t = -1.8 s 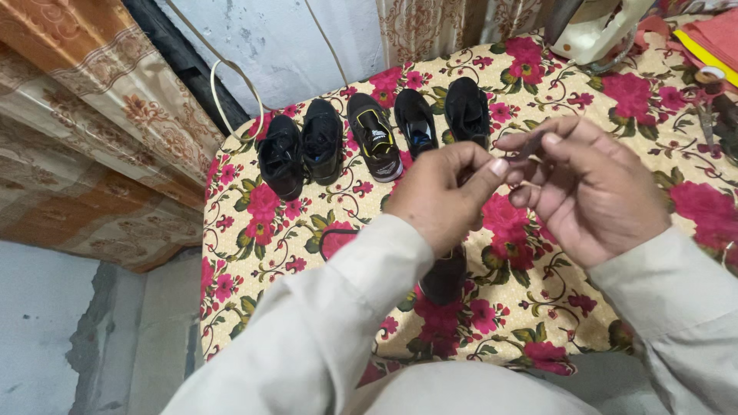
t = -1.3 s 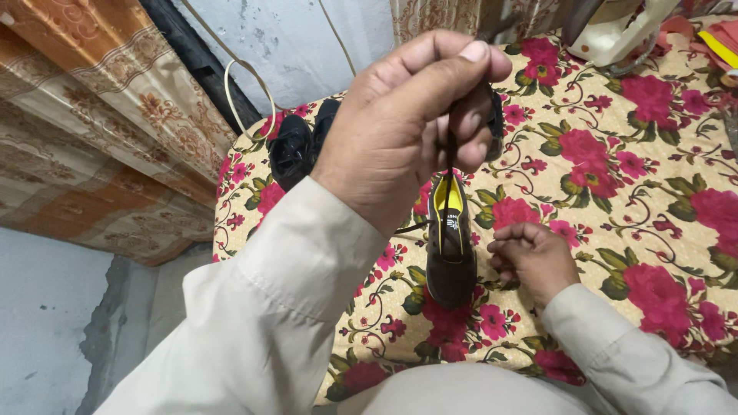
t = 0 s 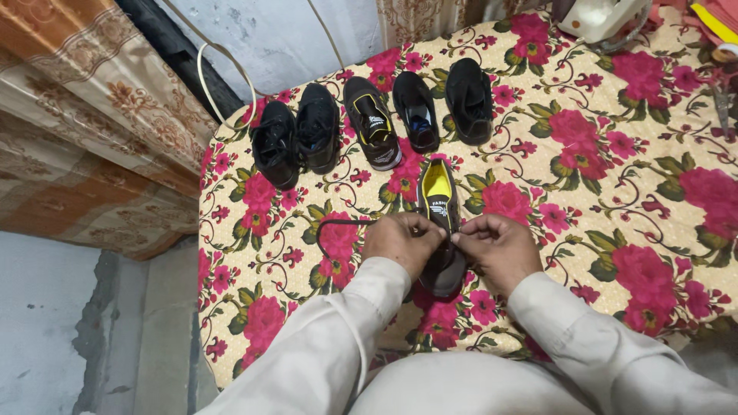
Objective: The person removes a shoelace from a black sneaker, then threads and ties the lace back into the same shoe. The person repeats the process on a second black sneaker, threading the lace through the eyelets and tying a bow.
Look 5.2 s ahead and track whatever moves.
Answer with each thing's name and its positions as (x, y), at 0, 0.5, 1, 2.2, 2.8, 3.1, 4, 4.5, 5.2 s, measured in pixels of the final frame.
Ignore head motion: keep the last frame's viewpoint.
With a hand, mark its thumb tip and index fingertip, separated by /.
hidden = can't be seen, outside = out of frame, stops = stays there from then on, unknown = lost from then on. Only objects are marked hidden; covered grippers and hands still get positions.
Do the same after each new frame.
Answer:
dark sneaker with yellow lining: (439, 227) (449, 219) (450, 211) (449, 215) (453, 226) (454, 226) (447, 230) (438, 215) (438, 215)
dark shoelace: (367, 222) (374, 221) (380, 218) (386, 215) (491, 229) (502, 227) (527, 235) (389, 218) (398, 215)
left hand: (438, 234)/(432, 235) (449, 230)/(445, 230) (444, 227)/(442, 231) (448, 233)/(445, 231) (435, 243)/(440, 206) (431, 234)/(445, 206) (426, 238)/(429, 222) (411, 245)/(414, 242) (368, 206)/(370, 209)
right hand: (456, 238)/(462, 235) (453, 239)/(463, 235) (455, 237)/(459, 235) (461, 236)/(458, 231) (606, 200)/(606, 206) (678, 186)/(673, 198) (653, 133)/(645, 126) (422, 239)/(423, 242) (384, 296)/(372, 265)

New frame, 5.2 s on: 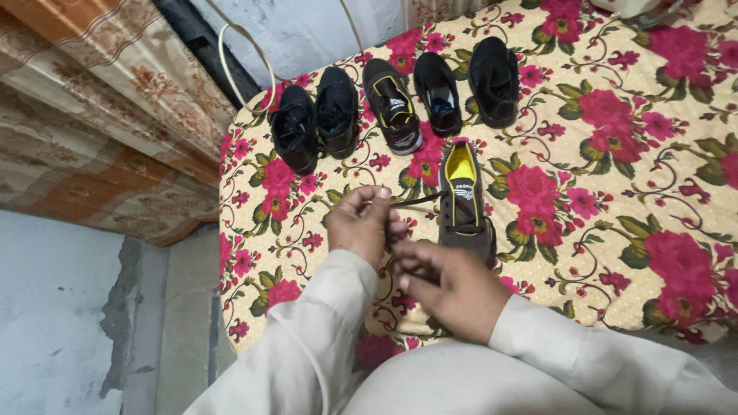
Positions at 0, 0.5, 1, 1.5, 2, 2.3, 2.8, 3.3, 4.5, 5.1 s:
dark shoelace: (417, 201) (430, 198) (437, 201) (437, 200) (437, 199) (433, 199) (441, 199) (475, 204) (525, 170) (444, 193)
left hand: (387, 191)/(389, 194) (430, 223)/(432, 222) (431, 219)/(432, 221) (435, 222)/(430, 221) (441, 218)/(438, 219) (441, 218)/(438, 219) (448, 232)/(435, 219) (412, 200)/(407, 190) (479, 162)/(475, 133) (454, 118)/(451, 131)
right hand: (403, 281)/(392, 250) (471, 270)/(464, 263) (482, 264)/(476, 255) (480, 261)/(475, 252) (474, 229)/(467, 215) (456, 218)/(451, 204) (474, 218)/(474, 209) (553, 179)/(554, 180) (674, 65)/(673, 65) (521, 150)/(518, 149)

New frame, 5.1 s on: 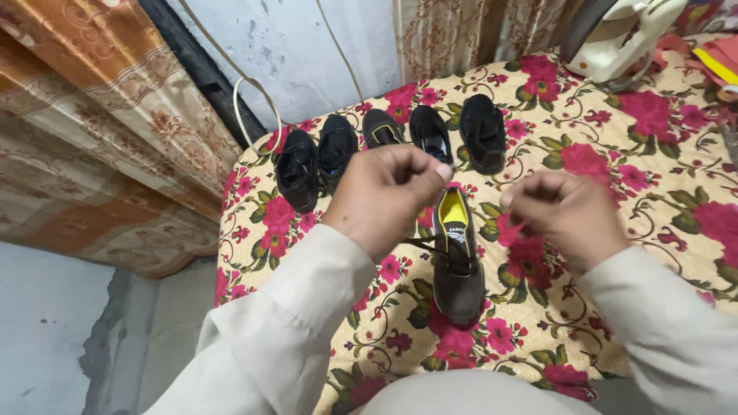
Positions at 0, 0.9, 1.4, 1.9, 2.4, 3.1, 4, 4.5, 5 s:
dark shoelace: (441, 236) (386, 238) (392, 237) (391, 239) (482, 241) (496, 239) (448, 260) (442, 269) (449, 264)
left hand: (449, 171)/(446, 181) (465, 240)/(459, 245) (468, 246)/(461, 245) (465, 250)/(465, 246) (442, 259)/(448, 227) (426, 262)/(430, 237) (446, 193)/(444, 198) (423, 250)/(417, 252) (435, 253)/(431, 254)
right hand: (510, 199)/(507, 198) (473, 253)/(474, 253) (473, 254)/(471, 252) (477, 254)/(474, 245) (538, 233)/(535, 226) (686, 199)/(681, 201) (487, 182)/(475, 165) (461, 296)/(455, 277) (466, 298)/(462, 288)

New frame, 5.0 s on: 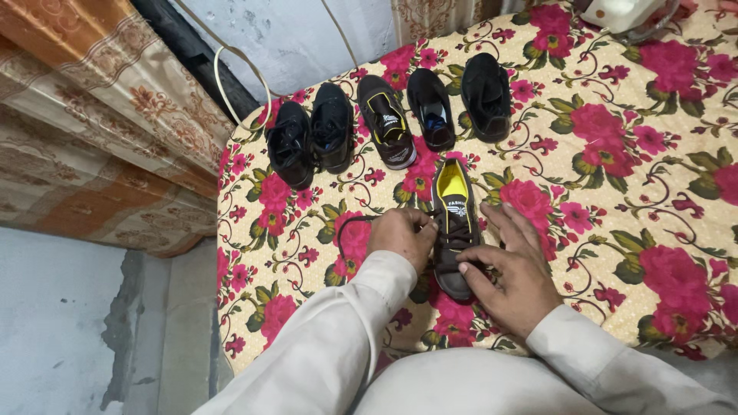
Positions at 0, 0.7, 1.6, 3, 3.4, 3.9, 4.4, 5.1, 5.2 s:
dark shoelace: (450, 235) (451, 232) (449, 229) (471, 199) (475, 196) (466, 197) (468, 188) (449, 222) (449, 221)
left hand: (434, 224)/(431, 225) (436, 221)/(431, 221) (438, 222)/(435, 218) (427, 211)/(423, 197) (421, 234)/(423, 219) (418, 252)/(419, 239) (455, 207)/(452, 189) (445, 193)/(444, 196) (445, 201)/(443, 201)
right hand: (467, 269)/(463, 259) (469, 259)/(466, 251) (455, 222)/(450, 207) (507, 189)/(510, 183) (555, 168)/(560, 166) (588, 135)/(598, 128) (556, 148)/(561, 136) (478, 185)/(484, 182) (470, 203)/(480, 200)

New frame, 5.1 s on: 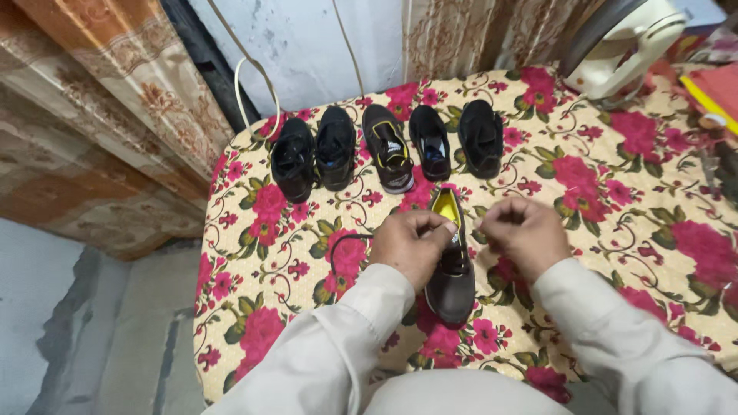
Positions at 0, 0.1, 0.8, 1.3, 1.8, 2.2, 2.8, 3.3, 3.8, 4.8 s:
dark shoelace: (452, 254) (451, 253) (382, 238) (386, 235) (383, 237) (384, 239) (472, 231) (467, 234) (456, 244) (428, 239)
left hand: (452, 227)/(448, 229) (449, 234)/(445, 234) (457, 247)/(452, 241) (461, 244)/(455, 239) (461, 241)/(462, 233) (456, 245)/(464, 235) (443, 248)/(447, 226) (449, 290)/(432, 278) (447, 300)/(421, 288) (456, 273)/(451, 270)
right hand: (477, 223)/(482, 221) (467, 239)/(476, 238) (464, 247)/(464, 248) (465, 248)/(463, 245) (469, 245)/(464, 241) (467, 242)/(464, 237) (521, 222)/(517, 224) (572, 187)/(569, 190) (521, 242)/(536, 234) (458, 300)/(477, 251)

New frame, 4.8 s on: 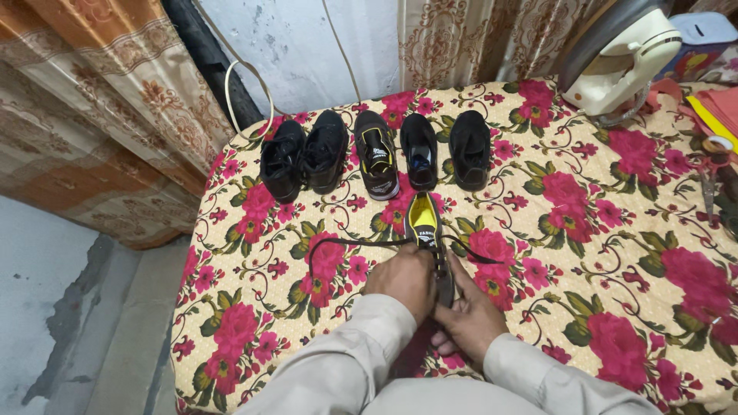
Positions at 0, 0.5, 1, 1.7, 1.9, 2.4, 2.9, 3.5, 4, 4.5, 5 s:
dark shoelace: (404, 242) (414, 251) (429, 259) (428, 258) (432, 259) (431, 261) (441, 244) (432, 259) (445, 246) (425, 256) (425, 252)
left hand: (427, 278)/(424, 275) (434, 295)/(427, 289) (425, 295)/(423, 289) (414, 271)/(414, 265) (422, 271)/(424, 260) (426, 279)/(412, 275) (436, 274)/(432, 268) (426, 268)/(419, 270) (429, 260)/(427, 255) (394, 247)/(392, 246) (391, 258)/(394, 243)
right hand: (429, 305)/(456, 258) (428, 305)/(455, 260) (430, 304)/(459, 261) (426, 303)/(457, 257) (426, 303)/(457, 258) (424, 300)/(457, 258) (422, 300)/(456, 257) (422, 300)/(458, 256) (420, 302)/(456, 258) (422, 303)/(456, 259) (450, 261)/(449, 248)

